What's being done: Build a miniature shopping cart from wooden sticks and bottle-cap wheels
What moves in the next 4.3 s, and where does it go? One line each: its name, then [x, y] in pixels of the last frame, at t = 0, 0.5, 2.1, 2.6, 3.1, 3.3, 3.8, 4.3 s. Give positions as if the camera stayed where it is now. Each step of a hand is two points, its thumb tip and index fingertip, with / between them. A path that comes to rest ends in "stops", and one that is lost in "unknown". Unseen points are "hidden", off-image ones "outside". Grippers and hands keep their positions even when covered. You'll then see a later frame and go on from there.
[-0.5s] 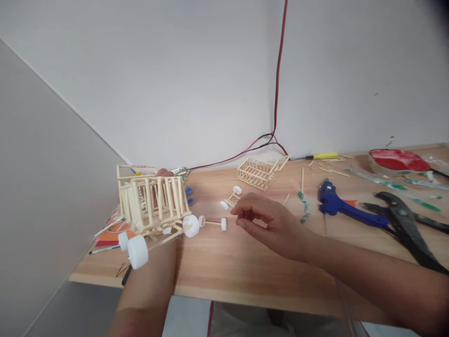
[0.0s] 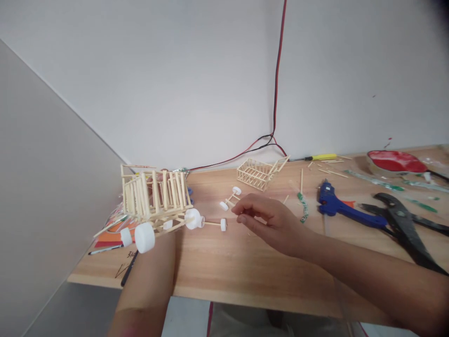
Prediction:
wooden stick cart with white wheels: hidden [177, 169] [198, 175] stops
short wooden stick: hidden [244, 189] hidden hidden [261, 206] [261, 211] [249, 206] [251, 208]
right hand: [242, 217]/[237, 218] [252, 191]/[247, 192] [239, 197]/[236, 201] [239, 197]/[236, 200] [254, 197]/[252, 202] [266, 207]/[263, 212] [263, 217]/[259, 217] [262, 215]/[258, 217]

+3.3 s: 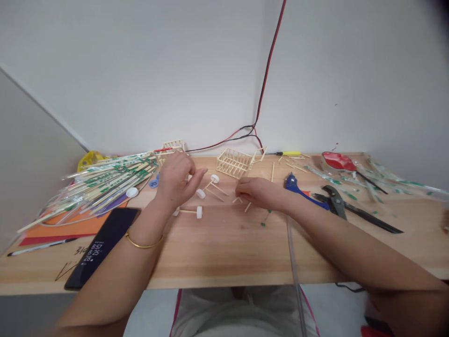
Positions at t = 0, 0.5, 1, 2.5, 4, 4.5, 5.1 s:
stick axle with two white wheels: [188, 212] [188, 212] [188, 212] [188, 212] [241, 225] stops
short wooden stick: hidden hidden hidden hidden [248, 204] [242, 217] [237, 203]
short wooden stick: [236, 199] [225, 194] [227, 196] [236, 195] stops
left hand: [205, 170]/[194, 177] [216, 192]/[217, 192] [220, 198]/[218, 199] [203, 181]/[201, 185] [236, 237]/[229, 223] [241, 222]/[242, 217] [237, 209]/[245, 203]
right hand: [241, 196]/[238, 200] [238, 204]/[235, 205] [237, 203]/[234, 204] [241, 200]/[239, 202] [257, 207]/[255, 211] [250, 221]/[250, 221] [306, 198]/[302, 188]

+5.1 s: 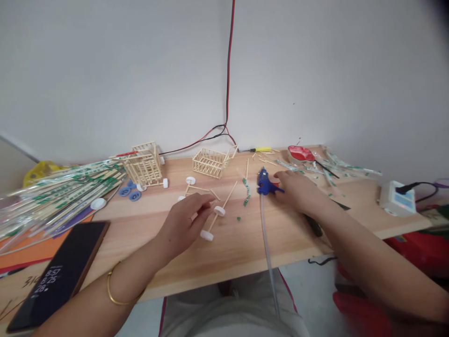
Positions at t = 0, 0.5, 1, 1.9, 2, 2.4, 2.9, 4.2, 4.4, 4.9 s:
blue hot glue gun: [267, 184] [275, 173] [293, 164] [423, 135] [429, 139] [379, 135] outside [288, 172] [271, 191] [263, 211]
short wooden stick: [209, 203] [203, 195] [197, 194] hidden hidden hidden hidden [227, 177] [208, 192] [212, 198]
clear and green plastic wrapper: [247, 192] [247, 192] [253, 194] [252, 182] [252, 181] [252, 177] stops
left hand: [210, 209]/[217, 201] [204, 202]/[208, 188] [202, 199]/[205, 199] unknown
right hand: [274, 190]/[272, 181] [275, 185]/[274, 180] [288, 173]/[281, 170] [423, 149]/[394, 145] [421, 154]/[398, 148] [372, 148]/[358, 142] outside [283, 184]/[276, 181] [266, 202]/[259, 201] [258, 223]/[249, 218]

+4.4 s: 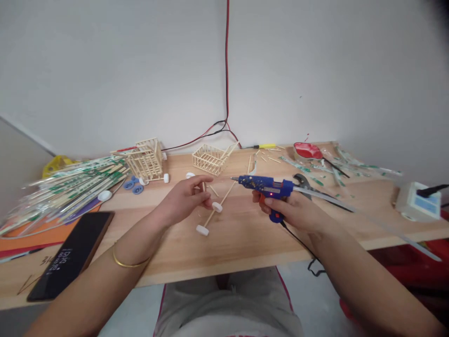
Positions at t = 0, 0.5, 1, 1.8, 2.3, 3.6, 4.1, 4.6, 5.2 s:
blue hot glue gun: [268, 188] [259, 209] [248, 217] [242, 220] [241, 219] [241, 221] [251, 222] [239, 223] [238, 223]
short wooden stick: [204, 187] [207, 193] [207, 207] hidden hidden hidden hidden hidden hidden
left hand: [214, 194]/[214, 180] [211, 198]/[213, 195] [204, 211]/[202, 214] [197, 228]/[193, 229] [193, 227]/[194, 230] [200, 228]/[199, 230] [202, 228]/[197, 230] [206, 227]/[200, 228] [206, 226]/[200, 227]
right hand: [262, 199]/[255, 198] [253, 221]/[245, 215] [244, 227]/[248, 227] [238, 229]/[245, 230] [239, 229]/[246, 230] [239, 229]/[246, 232] [247, 231]/[254, 232] [238, 232]/[244, 234] [237, 232]/[246, 235]

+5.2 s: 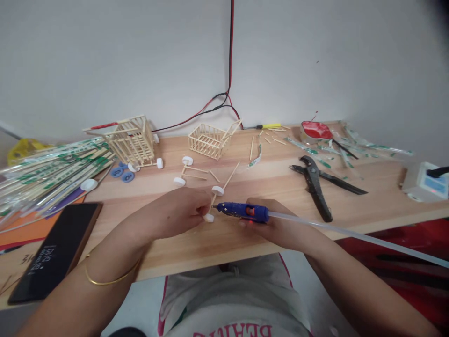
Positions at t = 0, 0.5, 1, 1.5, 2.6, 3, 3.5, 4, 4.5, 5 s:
blue hot glue gun: [244, 212] [255, 205] [283, 175] stops
left hand: [208, 215]/[201, 217] [208, 215]/[201, 218] [200, 213]/[196, 215] [210, 200]/[211, 205] [207, 220]/[207, 210] [205, 217]/[204, 211] [206, 217]/[210, 207] [207, 218]/[215, 209] [206, 217]/[214, 208] [207, 217]/[215, 205]
right hand: [242, 221]/[251, 223] [254, 215]/[260, 217] [284, 186]/[288, 177] [242, 199]/[240, 197] [228, 201]/[226, 203] [227, 200]/[225, 202] [228, 201]/[225, 204] stops

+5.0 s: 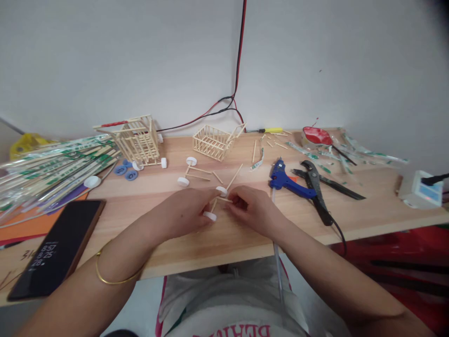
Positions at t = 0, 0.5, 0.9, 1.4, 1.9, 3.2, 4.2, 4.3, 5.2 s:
short wooden stick: [217, 177] [217, 177] [218, 177] [229, 202] [259, 185] [227, 201] [228, 202] [231, 201] hidden
left hand: [211, 217]/[219, 206] [210, 217]/[222, 198] [210, 217]/[217, 204] [212, 218]/[215, 207] [216, 219]/[220, 199] [215, 200]/[219, 204] [217, 200]/[218, 206] [223, 200]/[224, 201] [213, 182]/[213, 180]
right hand: [231, 205]/[230, 205] [240, 181]/[240, 184] [223, 180]/[225, 182] [243, 212]/[237, 214] [269, 189]/[267, 194] [238, 206]/[234, 209] [240, 207]/[234, 208] [243, 206]/[237, 208] [257, 134]/[257, 127]

